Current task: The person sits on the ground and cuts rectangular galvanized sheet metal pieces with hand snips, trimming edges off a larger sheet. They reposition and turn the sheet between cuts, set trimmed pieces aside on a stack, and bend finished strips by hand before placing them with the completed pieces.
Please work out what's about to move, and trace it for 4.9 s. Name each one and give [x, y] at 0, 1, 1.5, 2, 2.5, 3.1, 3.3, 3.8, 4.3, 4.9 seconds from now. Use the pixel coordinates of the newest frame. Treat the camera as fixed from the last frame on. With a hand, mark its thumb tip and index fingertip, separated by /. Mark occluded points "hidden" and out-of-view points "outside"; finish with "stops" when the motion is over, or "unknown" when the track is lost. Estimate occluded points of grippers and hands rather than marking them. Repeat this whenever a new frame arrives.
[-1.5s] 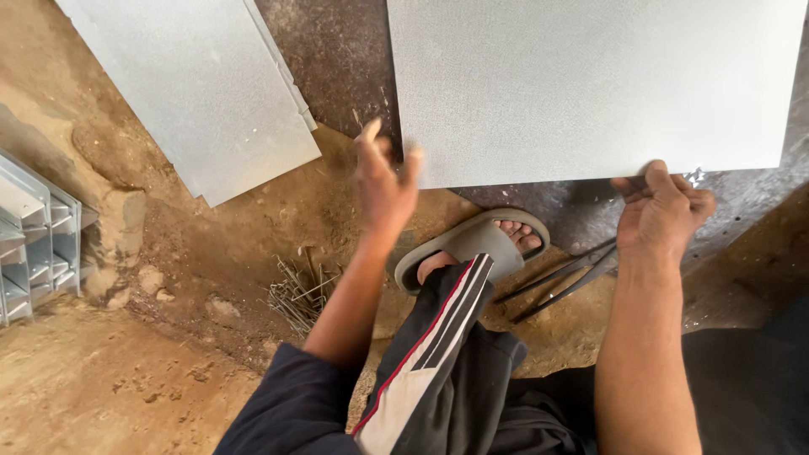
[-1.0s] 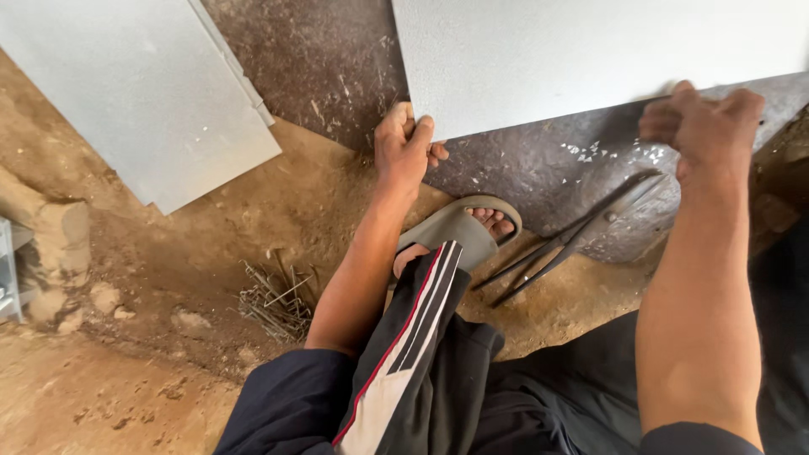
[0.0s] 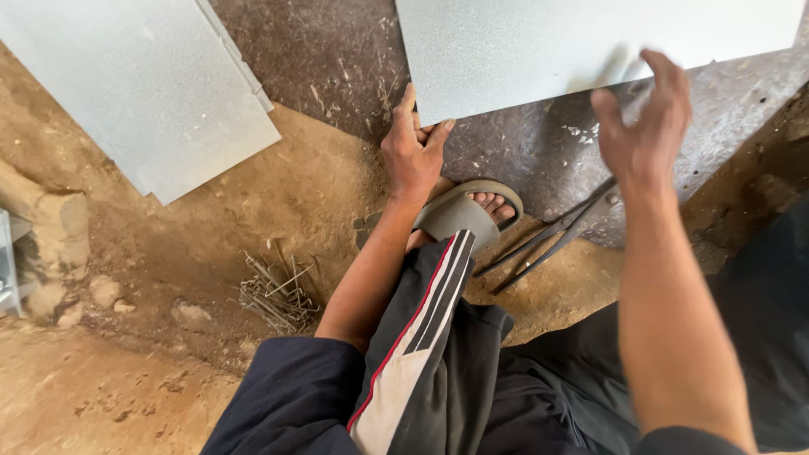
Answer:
long-handled metal snips: [566, 227] [623, 221] [555, 195] [534, 160] [535, 156] [524, 152] [524, 154] [559, 216] [574, 204] [569, 202]
notched galvanized sheet: [588, 38] [577, 27] [586, 33] [585, 45] [581, 42] outside outside [559, 47] [552, 59] [556, 54]
left hand: [450, 121]/[412, 85] [443, 109]/[438, 101] [446, 102]/[443, 90] [448, 102]/[444, 95] [448, 104]/[442, 94] [447, 88]/[441, 69] [452, 85]/[443, 65] [533, 120]/[524, 97] [545, 126]/[529, 102] [548, 125]/[533, 100]
right hand: [603, 93]/[636, 77] [602, 256]/[598, 265] [576, 254]/[567, 247] [551, 203]/[556, 210] [545, 192]/[574, 212] [543, 182]/[568, 194] [551, 186]/[555, 194] [521, 256]/[505, 248] [531, 234]/[523, 227] [532, 229]/[521, 246]

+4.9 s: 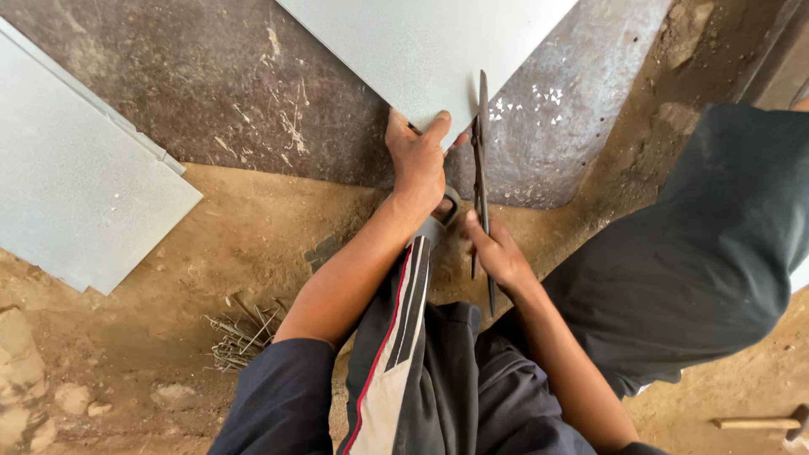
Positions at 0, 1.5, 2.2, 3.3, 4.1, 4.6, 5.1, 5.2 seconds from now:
long-handled metal snips: [482, 183] [528, 204] stops
notched galvanized sheet: [432, 48] outside [363, 96] [439, 109] [367, 28] [370, 60] [378, 67] [386, 62]
left hand: [447, 114]/[428, 95] [441, 180]/[452, 191] [209, 97]/[182, 85] [277, 132]/[249, 130] [243, 95]/[218, 86] [240, 131]/[212, 114] [273, 147]/[213, 106] [272, 145]/[214, 104]
right hand: [470, 213]/[469, 231] [553, 60]/[591, 68] [561, 166]/[553, 115] [560, 70]/[562, 69] [532, 55]/[534, 56] [515, 67]/[547, 26] [511, 91]/[536, 35] [510, 89]/[532, 37]

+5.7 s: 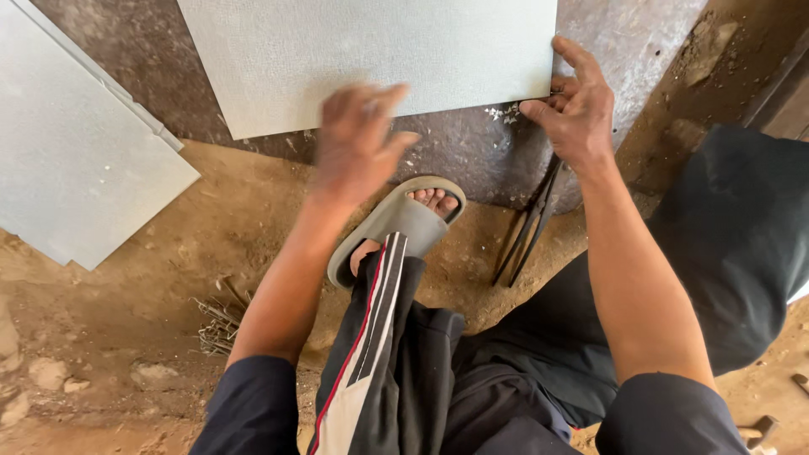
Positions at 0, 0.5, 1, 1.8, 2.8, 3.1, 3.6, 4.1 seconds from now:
long-handled metal snips: [537, 206] [537, 206] [558, 199] [529, 210] [531, 180] [529, 178] [522, 178] [519, 177]
notched galvanized sheet: [377, 48] [370, 57] [372, 42] [354, 56] [361, 59] [361, 56] stops
left hand: [411, 135]/[398, 82] [430, 81]/[444, 79] [423, 81]/[442, 79] [411, 92]/[430, 87] stops
right hand: [526, 92]/[559, 36] [561, 129]/[591, 111] [519, 231]/[523, 235] [533, 244]/[518, 244] [541, 202]/[526, 209] [537, 204]/[532, 210] [527, 208]/[540, 227] [523, 204]/[530, 206]

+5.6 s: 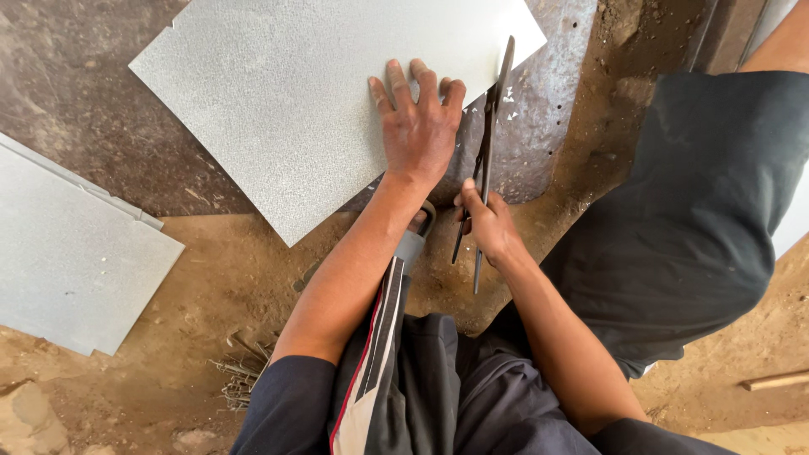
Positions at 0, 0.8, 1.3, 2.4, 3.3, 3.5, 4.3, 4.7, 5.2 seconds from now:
long-handled metal snips: [487, 152] [489, 158] [477, 208] [477, 208] [477, 208] [477, 208] [494, 186] [521, 191] [466, 190]
notched galvanized sheet: [335, 76] [340, 67] [346, 66] [371, 49] [402, 46] [401, 47] [383, 63] [398, 58] [397, 63]
left hand: [439, 102]/[441, 86] [438, 99]/[440, 86] [436, 101]/[444, 84] [269, 194]/[231, 186] [322, 167]/[273, 148] [331, 164]/[278, 147] [330, 165]/[278, 147] [311, 156]/[302, 145] [311, 152]/[307, 143]
right hand: [468, 180]/[460, 208] [475, 194]/[461, 201] [516, 117]/[509, 105] [479, 87]/[482, 100] [429, 80]/[424, 62] [428, 78]/[423, 60] [467, 222]/[492, 227] [503, 226]/[507, 225] [489, 220]/[496, 223]

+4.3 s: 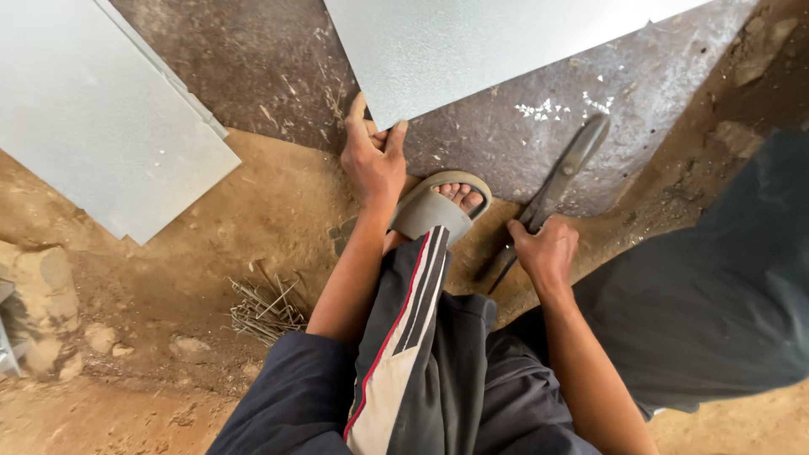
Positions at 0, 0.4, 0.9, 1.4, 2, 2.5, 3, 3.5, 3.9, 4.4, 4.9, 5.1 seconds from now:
long-handled metal snips: [552, 193] [588, 204] [523, 188] [507, 155] [503, 152] [516, 210] [520, 199] [524, 194] [516, 197] [574, 194] stops
notched galvanized sheet: [493, 35] [454, 27] [441, 30] [427, 21] [442, 12] [514, 42] [549, 43] [536, 49] [550, 31] [541, 23] outside [421, 11]
left hand: [404, 124]/[362, 91] [390, 109]/[383, 96] [392, 105]/[389, 95] [392, 104]/[390, 94] [392, 104]/[384, 91] [481, 123]/[473, 101] [501, 127]/[492, 103] [502, 128]/[491, 104] [500, 129]/[485, 99] [478, 106]/[476, 95] [452, 88]/[454, 70] [426, 110]/[428, 83]
right hand: [514, 221]/[537, 233] [559, 233]/[561, 234] [539, 224]/[542, 230] [513, 180]/[524, 180] [513, 176]/[551, 196] [505, 248]/[489, 242] [503, 227]/[494, 226] [506, 219]/[502, 222] [499, 222]/[502, 233] [560, 214]/[577, 202] [531, 127]/[533, 149] [517, 149]/[518, 174]

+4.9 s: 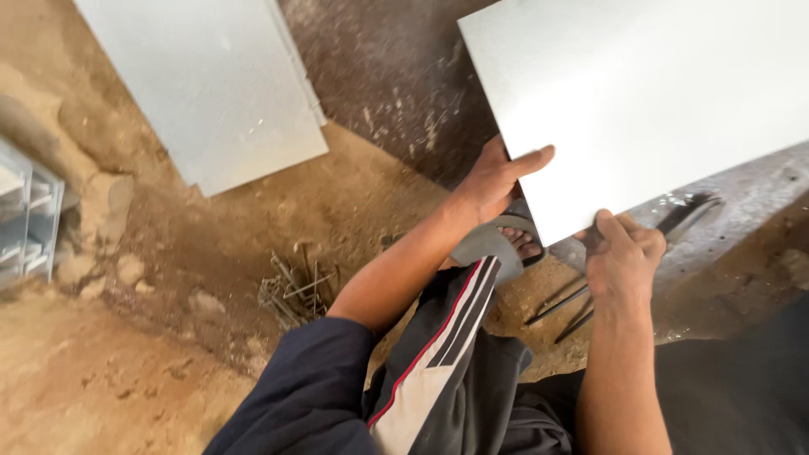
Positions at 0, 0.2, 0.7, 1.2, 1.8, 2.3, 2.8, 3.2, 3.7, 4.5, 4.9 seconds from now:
notched galvanized sheet: [645, 95] [611, 100] [175, 91] [203, 77] [219, 46] stops
plain galvanized sheet: hidden hidden hidden hidden outside outside outside outside outside [579, 136] [578, 96]
left hand: [549, 152]/[551, 136] [522, 166]/[527, 141] [211, 113]/[195, 86] [220, 89]/[230, 86] [426, 208]/[430, 193] [523, 262]/[523, 249] [545, 263]/[546, 250] [549, 258]/[553, 243] [560, 105]/[507, 23] [402, 107]/[376, 106] [432, 103]/[405, 87]
right hand: [607, 207]/[604, 228] [591, 224]/[586, 247] [582, 261]/[572, 268] [594, 268]/[584, 275] outside outside outside outside outside [717, 124]/[735, 147] [705, 110]/[717, 106]

